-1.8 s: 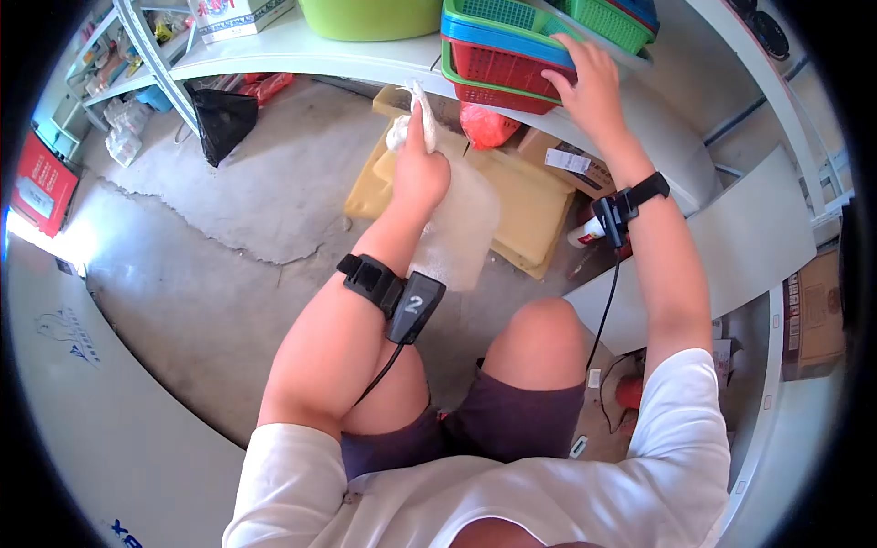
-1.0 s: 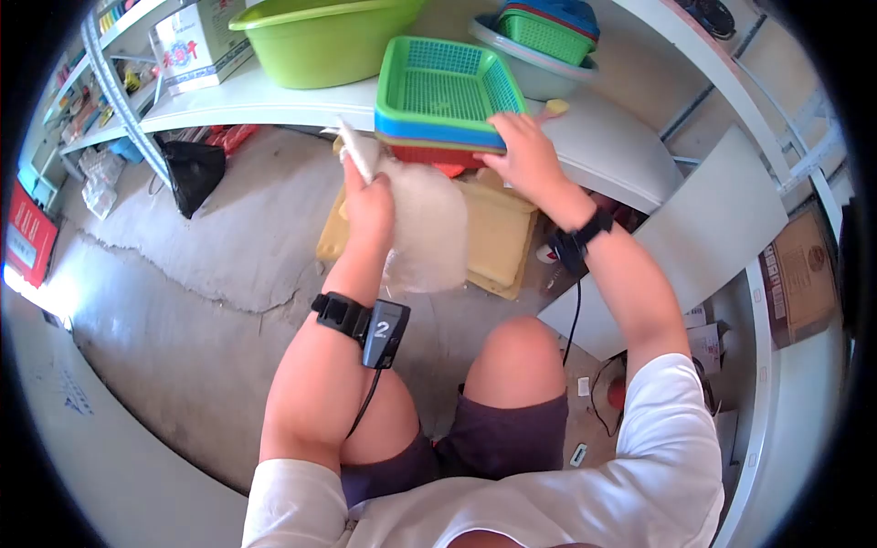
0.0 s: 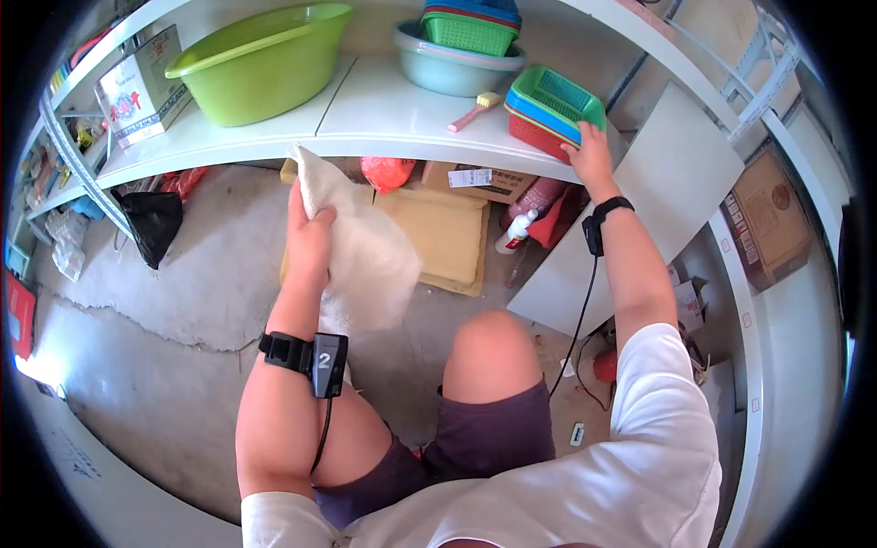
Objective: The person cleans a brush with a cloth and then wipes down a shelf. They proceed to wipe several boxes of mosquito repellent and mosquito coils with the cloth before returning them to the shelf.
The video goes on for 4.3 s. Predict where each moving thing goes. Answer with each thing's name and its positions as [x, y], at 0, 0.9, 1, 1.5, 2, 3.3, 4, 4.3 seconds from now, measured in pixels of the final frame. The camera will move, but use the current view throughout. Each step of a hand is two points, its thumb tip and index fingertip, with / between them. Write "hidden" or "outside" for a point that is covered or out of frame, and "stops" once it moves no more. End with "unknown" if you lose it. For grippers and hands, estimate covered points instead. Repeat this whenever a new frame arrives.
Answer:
white cloth: [363, 247] [369, 249] [367, 245] [369, 218] [356, 229] [401, 296] [348, 309] [396, 360]
pink brush with yellow bristles: [473, 114] [473, 114] [473, 114] [461, 124] [341, 250] [477, 201] [444, 272] [444, 273]
left hand: [332, 210]/[310, 173] [346, 210]/[330, 175] [341, 208]/[324, 176] [326, 185]/[330, 171] [289, 183]/[298, 166] [435, 243]/[421, 208] [446, 294]/[441, 298] [447, 290]/[440, 291]
right hand: [564, 147]/[576, 123] [461, 156]/[460, 119] [463, 157]/[457, 121] [453, 142]/[449, 132] [426, 251]/[411, 213] [509, 223]/[481, 271] [451, 265]/[456, 218] [489, 223]/[467, 211]

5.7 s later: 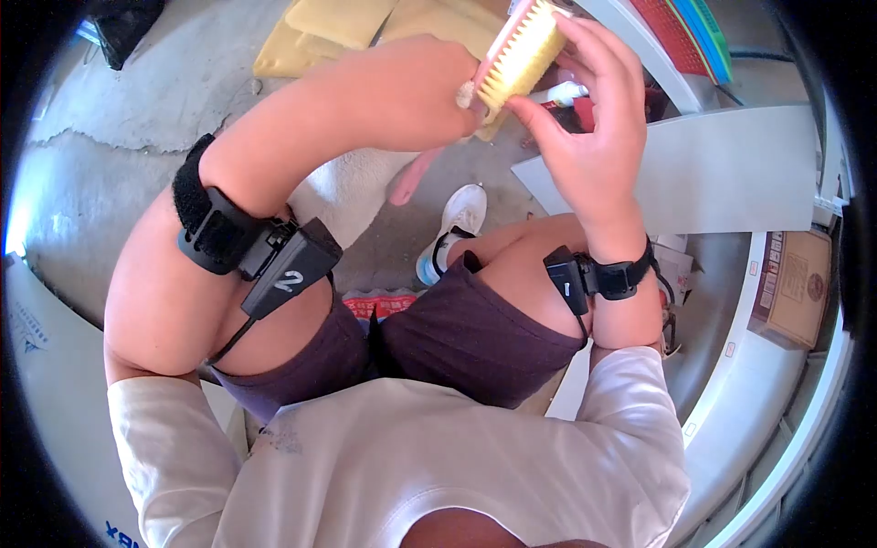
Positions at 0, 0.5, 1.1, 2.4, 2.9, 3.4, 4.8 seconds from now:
white cloth: [359, 185] [360, 191] [363, 192] [328, 100] [311, 98] [375, 190] [398, 184]
pink brush with yellow bristles: [482, 85] [478, 98] [481, 101] [466, 92] [444, 85] [476, 67] [464, 88]
left hand: [468, 116]/[453, 104] [474, 126]/[448, 117] [484, 134]/[480, 123] [495, 121]/[518, 97] [462, 106]/[481, 83] [491, 90]/[498, 70] [501, 96]/[499, 62]
right hand: [510, 96]/[545, 28] [511, 103]/[532, 67] [544, 86]/[587, 40] [450, 131]/[446, 32] [455, 120]/[438, 31] [484, 96]/[483, 18] [480, 123]/[464, 44]

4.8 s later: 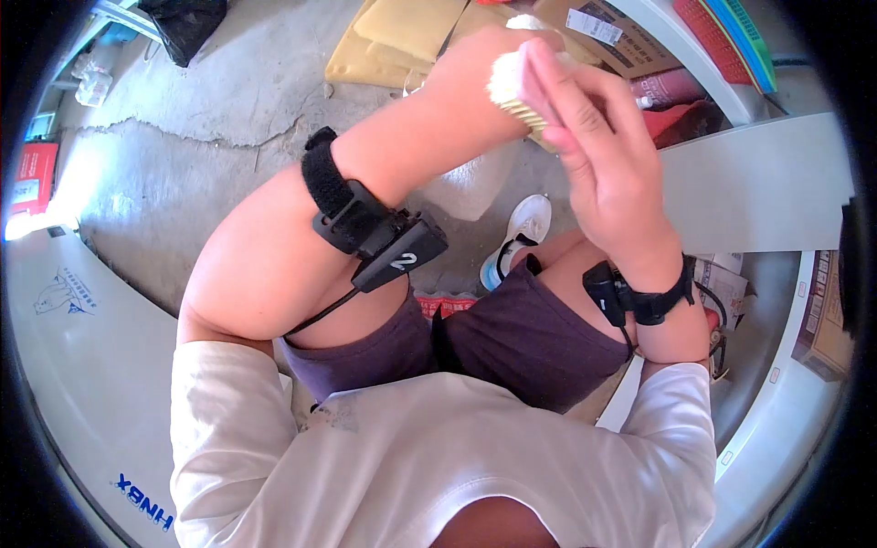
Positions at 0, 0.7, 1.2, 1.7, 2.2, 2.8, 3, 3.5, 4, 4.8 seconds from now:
white cloth: [473, 181] [467, 205] [397, 106] [482, 213] [484, 206] [525, 209] [485, 211] [513, 214] [469, 207] [482, 206]
pink brush with yellow bristles: [532, 96] [557, 61] [547, 112] [583, 65] [580, 115] [634, 47] [581, 77] [626, 52] [591, 113] [592, 73]
left hand: [563, 105]/[560, 74] [564, 115]/[568, 94] [563, 135]/[581, 90] [573, 124]/[576, 109] [585, 137]/[628, 45] [605, 140]/[619, 82] [577, 137]/[612, 87] [596, 150]/[608, 94] [577, 141]/[595, 81] [571, 132]/[591, 52]
right hand: [546, 126]/[530, 58] [558, 84]/[556, 25] [519, 139]/[496, 71] [579, 94]/[586, 30] [545, 150]/[536, 72] [631, 74]/[642, 16] [574, 115]/[582, 44] [623, 81]/[638, 24] [568, 148]/[566, 75] [609, 104]/[606, 42]

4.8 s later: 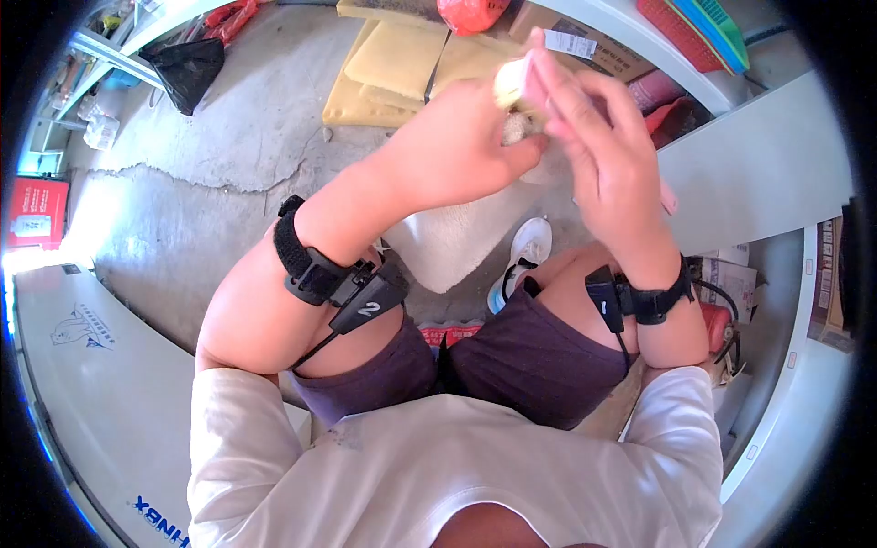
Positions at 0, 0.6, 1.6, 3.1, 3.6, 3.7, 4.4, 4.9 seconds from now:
white cloth: [459, 233] [449, 232] [484, 236] [566, 235] [465, 209] [465, 195] [489, 207] [410, 196]
pink brush with yellow bristles: [534, 96] [530, 135] [609, 136] [619, 135] [536, 111] [522, 99] [477, 85] [450, 74]
left hand: [532, 154]/[542, 74] [531, 163]/[556, 83] [585, 191]/[570, 186] [573, 180]/[570, 177] [536, 103]/[531, 94] [519, 82]/[506, 57] [545, 92]/[543, 101] [482, 98]/[480, 83]
right hand: [557, 121]/[540, 64] [522, 172]/[502, 109] [644, 149]/[602, 101] [645, 147]/[621, 87] [539, 107]/[535, 68] [538, 134]/[535, 84] [546, 149]/[519, 86] [513, 124]/[493, 117]

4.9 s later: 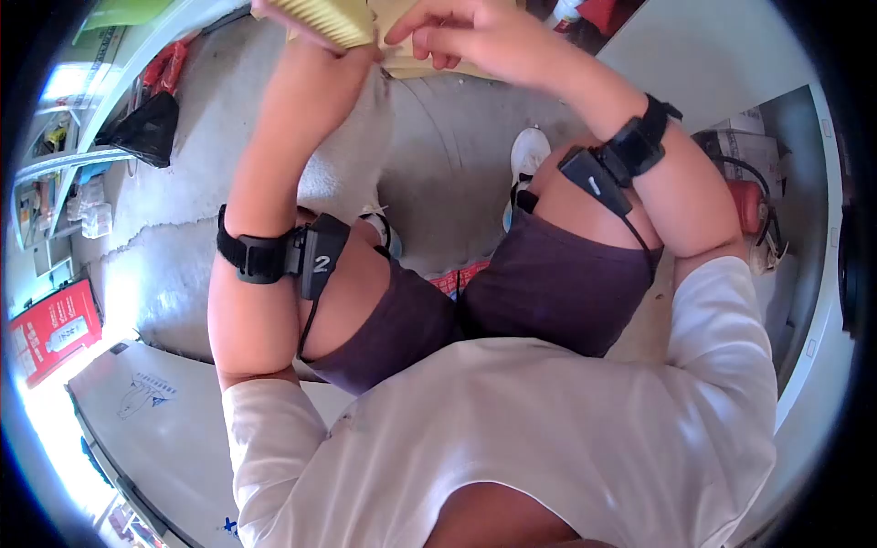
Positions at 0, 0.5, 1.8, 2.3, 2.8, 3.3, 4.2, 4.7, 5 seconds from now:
white cloth: [343, 158] [355, 161] [347, 211] [377, 251] [357, 221] [378, 239] [343, 190] [349, 199] [340, 191]
pink brush with yellow bristles: [329, 30] [374, 13] [427, 43] [505, 101] [455, 65] [491, 90] [438, 37] [459, 46] [437, 47]
left hand: [369, 35]/[367, 22] [399, 37]/outside [418, 78]/outside [493, 135]/[505, 28] [444, 98]/[436, 16] [474, 129]/[480, 40] [436, 73]/[430, 3] [455, 82]/[453, 8] [434, 82]/[424, 11]
right hand: [413, 44]/[392, 47] [443, 48]/[427, 43] [418, 50]/[391, 20] [451, 108]/[445, 81] [444, 70]/[422, 49] [456, 87]/[439, 73] [450, 70]/[433, 52] [435, 56]/[429, 34] [438, 58]/[426, 41]

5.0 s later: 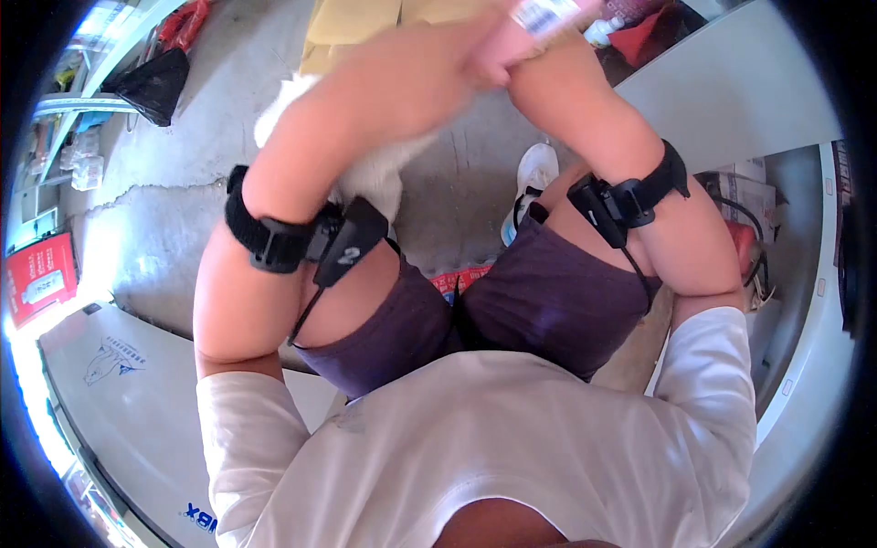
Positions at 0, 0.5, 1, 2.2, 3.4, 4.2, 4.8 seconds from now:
white cloth: [373, 171] [362, 163] [376, 168] [451, 153] [600, 101] [619, 90] [597, 99]
pink brush with yellow bristles: [504, 47] [487, 19] [441, 9] [477, 43] [444, 133] [429, 157] [435, 181]
left hand: [495, 79]/[497, 9] [475, 50]/outside [457, 34]/outside outside [560, 143]/[567, 85] [572, 153]/[623, 55] [571, 144]/[558, 101]
right hand: [495, 58]/[486, 38] [512, 61]/[510, 49] [501, 60]/[492, 34] [458, 37]/[470, 28] [481, 117]/[476, 120] [485, 129]/[472, 113] [462, 149]/[456, 140]

